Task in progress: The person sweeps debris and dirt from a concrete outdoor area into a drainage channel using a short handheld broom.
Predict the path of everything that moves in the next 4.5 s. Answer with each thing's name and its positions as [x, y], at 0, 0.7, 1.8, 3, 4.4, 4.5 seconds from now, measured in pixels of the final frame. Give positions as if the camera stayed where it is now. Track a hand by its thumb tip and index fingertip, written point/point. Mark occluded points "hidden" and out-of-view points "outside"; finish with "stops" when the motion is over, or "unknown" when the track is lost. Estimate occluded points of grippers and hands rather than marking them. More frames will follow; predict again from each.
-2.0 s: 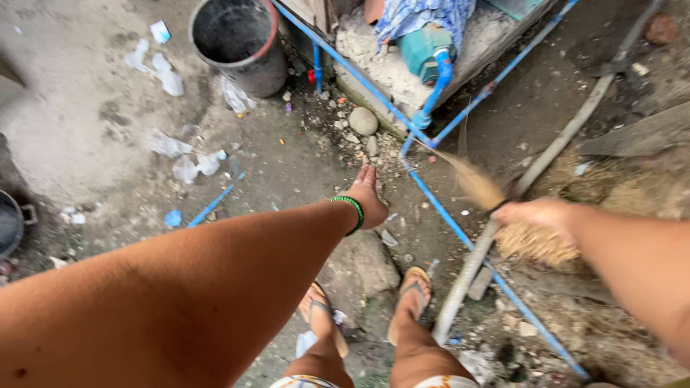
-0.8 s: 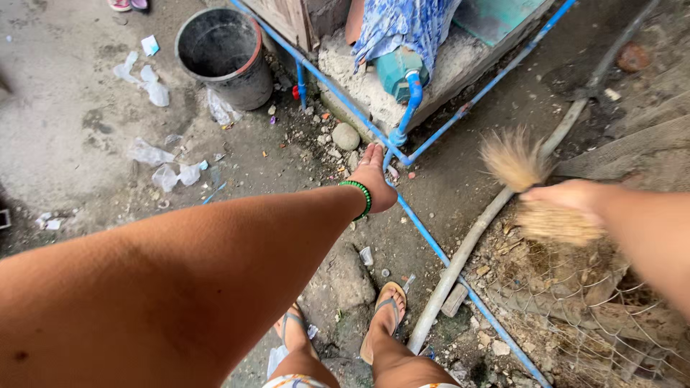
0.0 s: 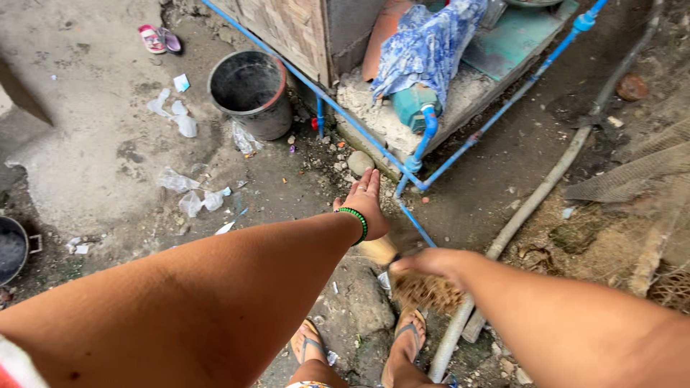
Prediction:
short stick broom: [397, 264] [283, 212] [260, 125] [217, 186] outside outside
left hand: [380, 217]/[372, 168] [211, 232]/[197, 184] [189, 159]/[146, 130] [184, 317]/[119, 328] outside outside
right hand: [400, 269]/[410, 267] [303, 201]/[314, 217] [254, 119]/[259, 127] [201, 162]/[215, 177] outside outside

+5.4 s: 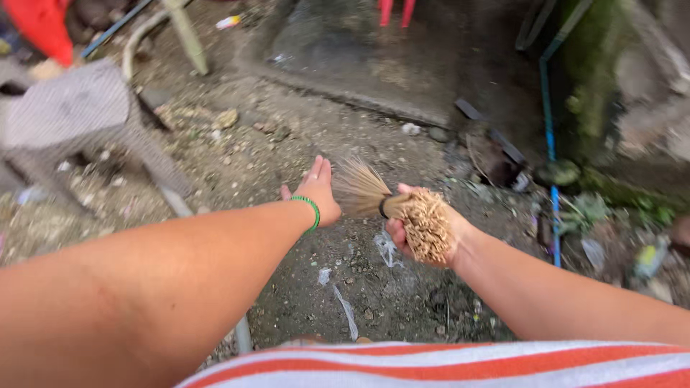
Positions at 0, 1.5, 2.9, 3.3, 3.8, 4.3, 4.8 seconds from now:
short stick broom: [388, 205] outside outside outside outside outside outside
pink, yellow and white sachet: [227, 23] [227, 23] outside outside outside outside [291, 56]
left hand: [334, 214]/[325, 166] outside outside outside outside outside outside
right hand: [403, 188]/[399, 214] outside outside outside outside outside outside

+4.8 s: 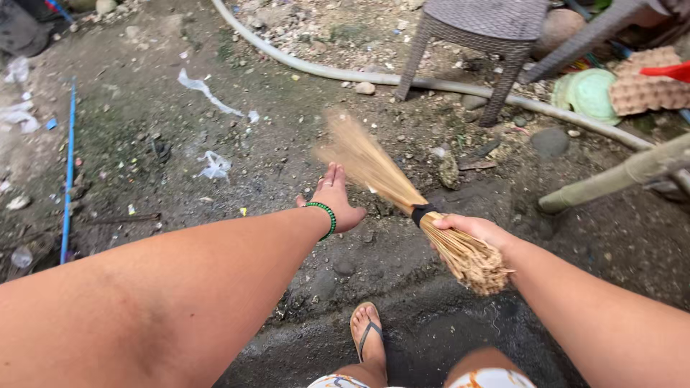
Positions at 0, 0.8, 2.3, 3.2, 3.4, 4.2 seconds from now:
short stick broom: [424, 214] [418, 116] outside outside outside outside
pink, yellow and white sachet: [363, 175] [308, 164] stops
left hand: [362, 215]/[337, 166] [354, 132]/[329, 96] outside outside outside outside/[253, 6]
right hand: [435, 227]/[430, 236] [422, 108]/[424, 125] outside outside outside outside

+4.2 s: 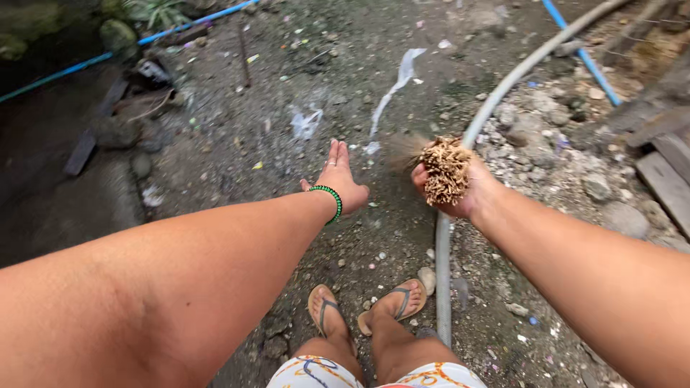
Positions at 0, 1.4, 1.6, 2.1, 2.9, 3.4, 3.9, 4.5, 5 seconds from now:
short stick broom: [429, 164] [304, 201] [270, 255] [281, 223] [291, 149] [379, 67] [414, 9] outside outside
pink, yellow and white sachet: [293, 224] [293, 224] [304, 200] [308, 127] outside [335, 2] stops
long clear plastic strip: [394, 88] [394, 88] [394, 88] [394, 88] [394, 88] [394, 88] [394, 88] outside outside
left hand: [363, 193]/[337, 146] [204, 204]/[157, 155] [205, 202]/[161, 153] [212, 193]/[167, 139] [233, 152]/[193, 100] [319, 49]/[288, 1] [353, 9]/outside outside outside
right hand: [444, 139]/[436, 155] [302, 226]/[305, 211] [287, 245]/[289, 263] [289, 234]/[295, 228] [308, 123]/[298, 143] [404, 41]/[393, 62] [425, 7]/[424, 29] outside/[400, 15] outside

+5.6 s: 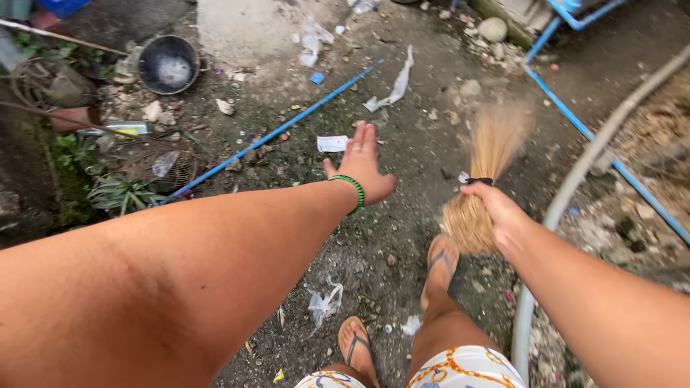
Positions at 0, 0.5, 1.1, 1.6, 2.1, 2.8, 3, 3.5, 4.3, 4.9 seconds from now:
short stick broom: [479, 184] [521, 79] [608, 7] outside outside outside outside outside outside outside
long clear plastic strip: [397, 86] [397, 86] [397, 86] [397, 86] [397, 86] [397, 86] [397, 86] outside outside outside
crumpled clear plastic bag: [313, 43] [313, 43] [313, 43] [313, 43] [313, 43] [313, 43] outside outside outside outside
small blue wrapper: [317, 78] [317, 78] [317, 78] [317, 78] [317, 78] [317, 78] [317, 78] [317, 78] [317, 78] outside
left hand: [390, 183]/[364, 127] [435, 85]/[409, 35] [477, 17]/outside outside outside outside outside outside outside outside
right hand: [464, 185]/[457, 194] [529, 91]/[518, 107] [620, 10]/[609, 32] outside outside outside outside outside outside outside

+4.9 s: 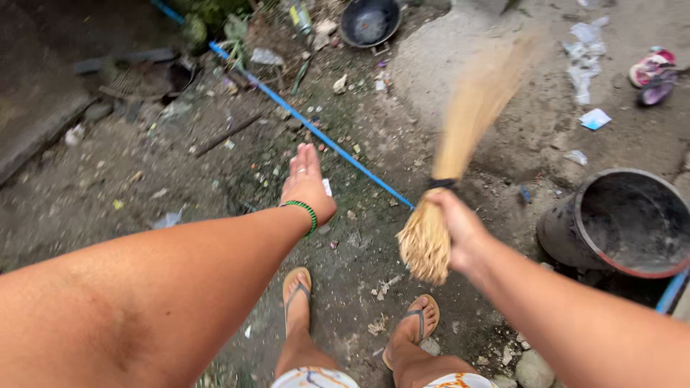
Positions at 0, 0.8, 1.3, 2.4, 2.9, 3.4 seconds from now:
short stick broom: [441, 185] [292, 167] [324, 124] [447, 84] outside outside
left hand: [326, 196]/[306, 144] [252, 151]/[255, 98] [263, 129]/[264, 79] [411, 58]/[416, 18] [434, 31]/outside outside
right hand: [429, 197]/[420, 208] [313, 163]/[302, 173] [327, 132]/[316, 141] [451, 97]/[438, 112] outside/[535, 14] outside

